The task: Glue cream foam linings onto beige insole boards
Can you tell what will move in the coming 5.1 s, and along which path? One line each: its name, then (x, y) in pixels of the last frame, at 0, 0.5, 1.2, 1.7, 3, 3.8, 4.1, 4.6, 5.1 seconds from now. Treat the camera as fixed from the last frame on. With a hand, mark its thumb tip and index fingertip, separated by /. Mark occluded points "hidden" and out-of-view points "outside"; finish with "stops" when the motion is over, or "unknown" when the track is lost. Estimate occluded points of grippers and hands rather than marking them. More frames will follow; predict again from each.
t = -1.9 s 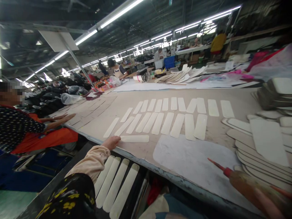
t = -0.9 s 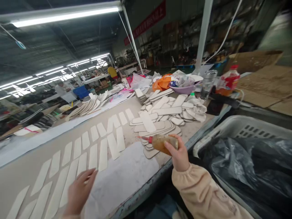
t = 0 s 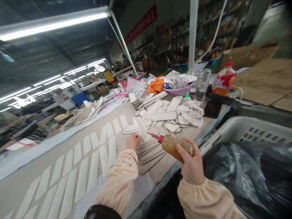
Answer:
glue bottle with red nozzle: (175, 147) (155, 171) (123, 209) outside (148, 195) outside outside outside (152, 202)
cream foam strip: (142, 129) (124, 185) (111, 216) (119, 202) (118, 211) outside outside (116, 215) (119, 209)
left hand: (141, 138)/(141, 140) (100, 217)/(106, 208) outside outside outside outside outside outside outside

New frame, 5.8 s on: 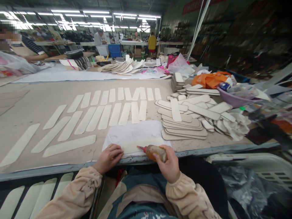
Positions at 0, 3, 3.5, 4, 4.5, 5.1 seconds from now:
glue bottle with red nozzle: (155, 153) hidden (184, 152) (206, 150) (220, 153) (217, 151)
cream foam strip: (135, 147) (71, 156) (69, 156) stops
cream foam strip: (176, 109) (176, 109) (176, 109) (176, 109) (178, 109) (171, 113)
left hand: (121, 154)/(124, 153) (28, 173)/(37, 172) (36, 173)/(36, 170) (118, 126)/(116, 125) (179, 118)/(176, 118) (169, 116)/(168, 116)

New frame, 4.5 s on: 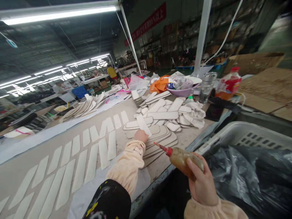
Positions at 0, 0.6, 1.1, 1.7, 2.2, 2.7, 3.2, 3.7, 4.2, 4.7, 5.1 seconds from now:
glue bottle with red nozzle: (185, 162) (182, 162) (146, 185) (111, 217) outside (125, 192) (134, 179) outside (107, 215) outside (117, 216)
cream foam strip: (144, 125) (136, 135) (117, 188) (108, 196) (108, 194) (107, 201) (108, 197) stops
left hand: (147, 135)/(145, 136) (132, 142)/(132, 142) outside/(98, 211) outside outside outside outside stops
right hand: (189, 159)/(194, 155) (186, 160)/(190, 154) (146, 186)/(152, 172) (112, 218)/(116, 201) outside/(102, 214) (125, 192)/(128, 182) (134, 180)/(137, 171) outside/(105, 212) (109, 216)/(112, 202) outside/(105, 218) (117, 216)/(119, 203)

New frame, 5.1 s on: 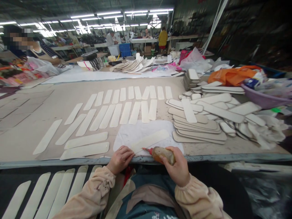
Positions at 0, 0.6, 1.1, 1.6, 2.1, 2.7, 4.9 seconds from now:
glue bottle with red nozzle: (163, 155) (183, 146) (160, 153) (185, 143) (184, 141) (175, 149) hidden
left hand: (133, 155)/(135, 155) (132, 154)/(134, 154) (133, 158)/(133, 158) (132, 154)/(134, 154) (133, 153)/(132, 151) (131, 151)/(132, 147) unknown
right hand: (163, 155)/(166, 149) (184, 147)/(190, 142) (160, 154)/(164, 146) (186, 143)/(191, 139) (184, 141)/(190, 137) (177, 149)/(181, 143) unknown

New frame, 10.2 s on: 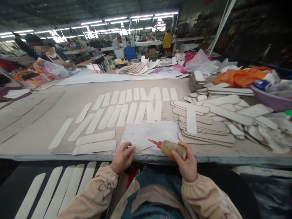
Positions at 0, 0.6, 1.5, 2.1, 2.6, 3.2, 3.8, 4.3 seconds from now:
glue bottle with red nozzle: (172, 150) (150, 151) (187, 144) (153, 151) (158, 155) (190, 148) (158, 155) (171, 148)
right hand: (174, 152)/(180, 145) (152, 153)/(153, 148) (188, 144)/(193, 141) (155, 151)/(158, 146) (160, 155)/(163, 150) (190, 148)/(196, 144) (159, 155)/(161, 149) (173, 148)/(177, 143)

